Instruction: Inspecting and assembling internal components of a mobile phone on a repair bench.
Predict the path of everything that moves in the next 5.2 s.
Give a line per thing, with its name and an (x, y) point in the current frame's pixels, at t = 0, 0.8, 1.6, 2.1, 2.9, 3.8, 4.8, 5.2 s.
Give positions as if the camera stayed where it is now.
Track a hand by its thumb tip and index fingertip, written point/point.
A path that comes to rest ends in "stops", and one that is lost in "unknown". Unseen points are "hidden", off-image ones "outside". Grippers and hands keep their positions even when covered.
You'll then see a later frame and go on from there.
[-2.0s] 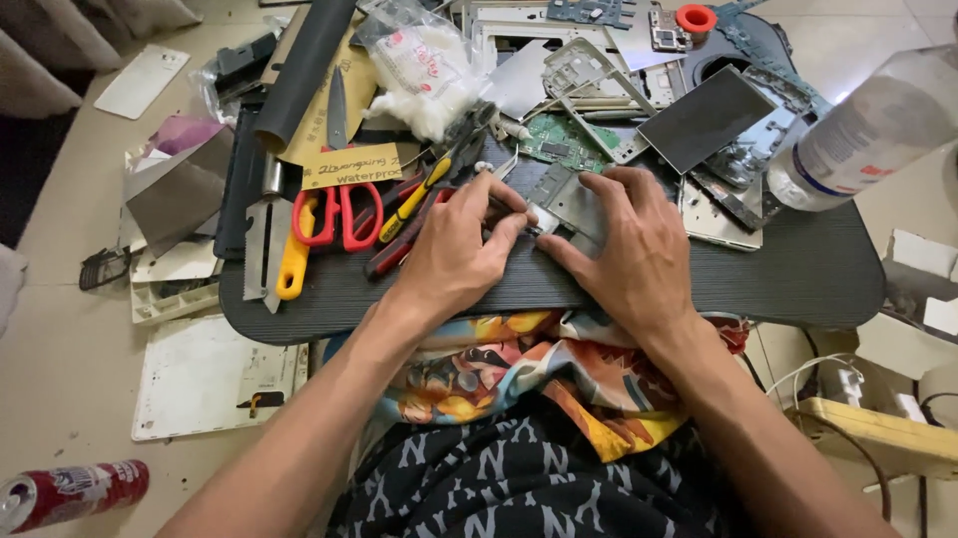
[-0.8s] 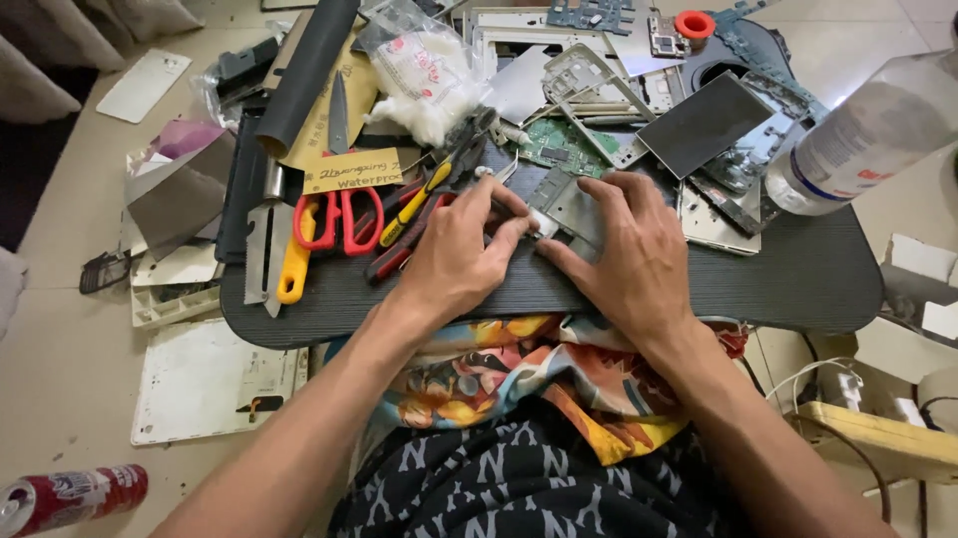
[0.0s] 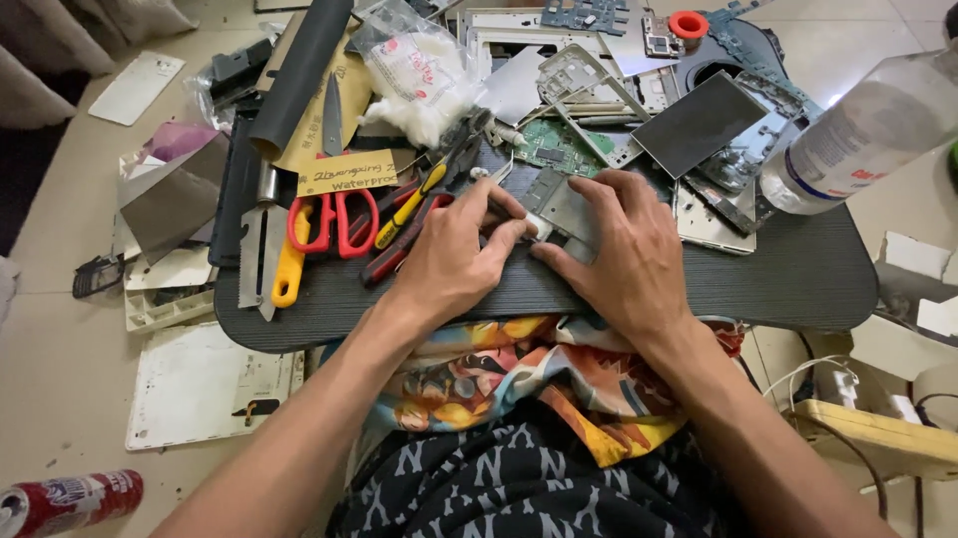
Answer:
right hand: (540, 246)/(574, 182) (535, 253)/(571, 183) (534, 254)/(569, 183) (533, 255)/(570, 184) stops

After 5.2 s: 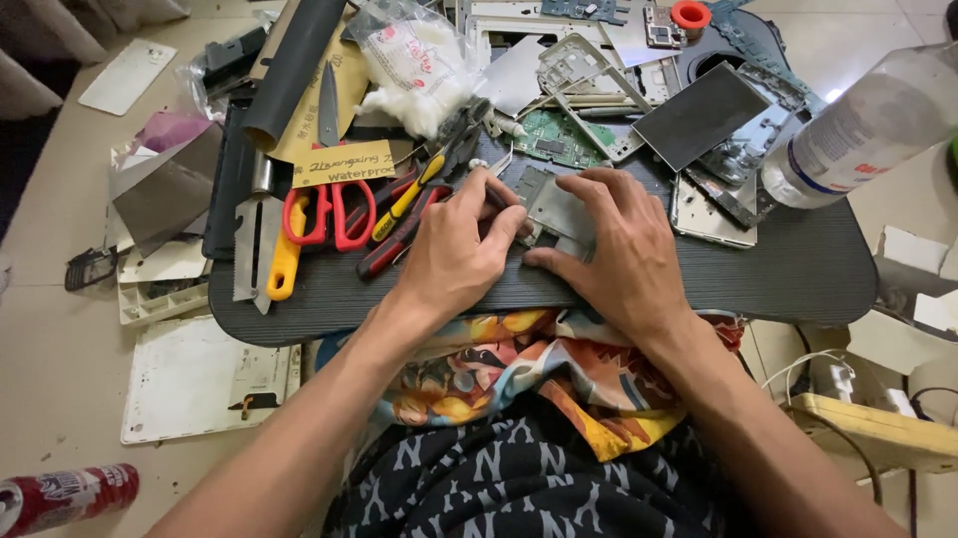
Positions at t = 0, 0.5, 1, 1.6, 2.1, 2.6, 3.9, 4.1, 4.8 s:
left hand: (522, 209)/(517, 207) (523, 209)/(518, 210) (527, 208)/(521, 210) (526, 204)/(519, 205) (526, 206)/(521, 204) (528, 203)/(521, 207) (529, 197)/(524, 207) (528, 195)/(517, 202) (528, 189)/(517, 204)

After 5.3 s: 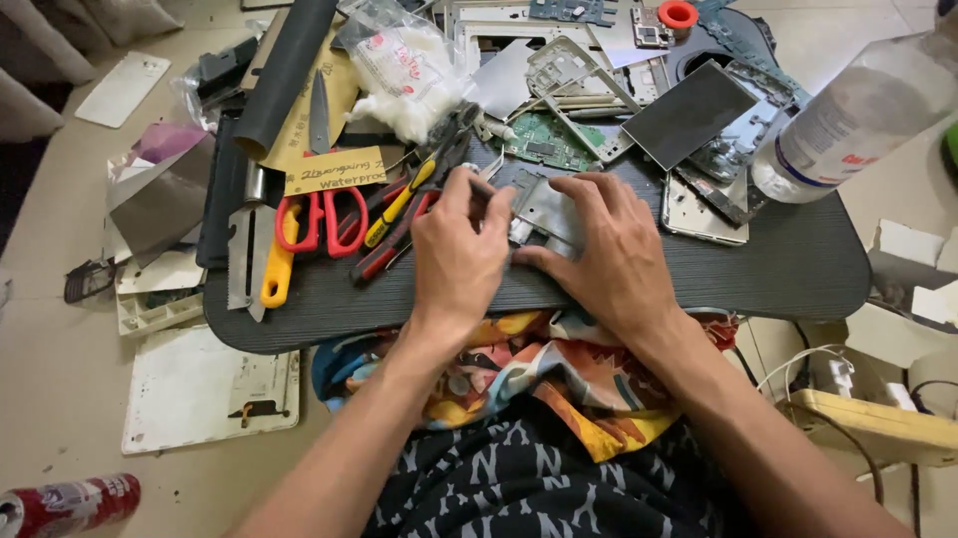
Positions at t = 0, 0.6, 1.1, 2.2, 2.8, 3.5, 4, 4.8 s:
left hand: (512, 189)/(504, 209) (519, 195)/(514, 209) (512, 194)/(508, 211) (520, 181)/(513, 191) (516, 204)/(512, 203) stops

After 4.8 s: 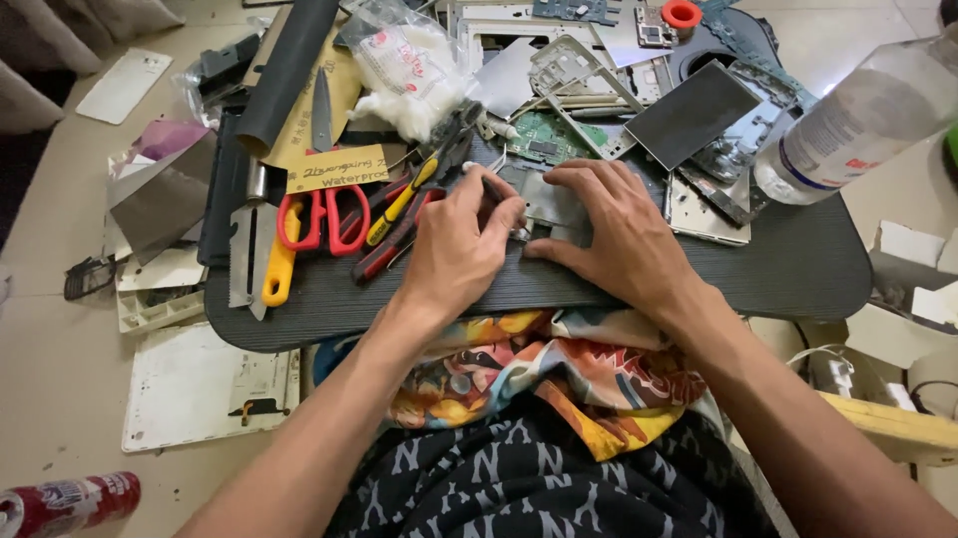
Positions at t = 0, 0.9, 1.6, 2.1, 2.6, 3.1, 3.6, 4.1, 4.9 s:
left hand: (517, 200)/(513, 205) (518, 200)/(513, 204) (516, 199)/(514, 203) (517, 199)/(515, 203) (507, 191)/(506, 197) (518, 195)/(515, 200) (521, 197)/(514, 202) (527, 216)/(526, 223) (525, 205)/(520, 207)

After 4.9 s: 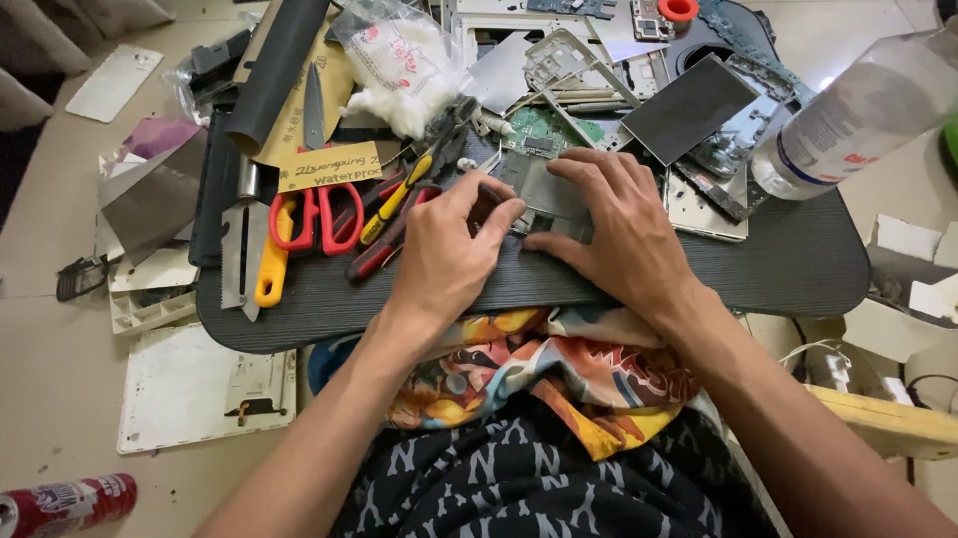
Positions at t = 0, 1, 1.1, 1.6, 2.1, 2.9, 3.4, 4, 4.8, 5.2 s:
grey metal phone mid-frame: (561, 197) (555, 198) (554, 198) (553, 199) (555, 198) (554, 198) (554, 199) (555, 202) (553, 189) (564, 166)
thin dark precision tool: (489, 199) (480, 193) (479, 194) (484, 196) (482, 191) (480, 191) (476, 187) (478, 189) (490, 185) (485, 175)
left hand: (520, 201)/(515, 204) (507, 201)/(498, 205) (507, 200)/(498, 206) (513, 198)/(499, 215) (511, 190)/(495, 213) (510, 185)/(498, 216) (512, 184)/(487, 215) (508, 182)/(501, 213) (522, 184)/(504, 206) (522, 173)/(501, 196)
right hand: (526, 239)/(551, 163) (528, 237)/(550, 163) (526, 239)/(549, 164) (528, 235)/(547, 165) (532, 235)/(546, 165) (527, 235)/(545, 164) (530, 236)/(547, 166) (532, 237)/(546, 165) (533, 222)/(545, 152) (548, 201)/(573, 126)

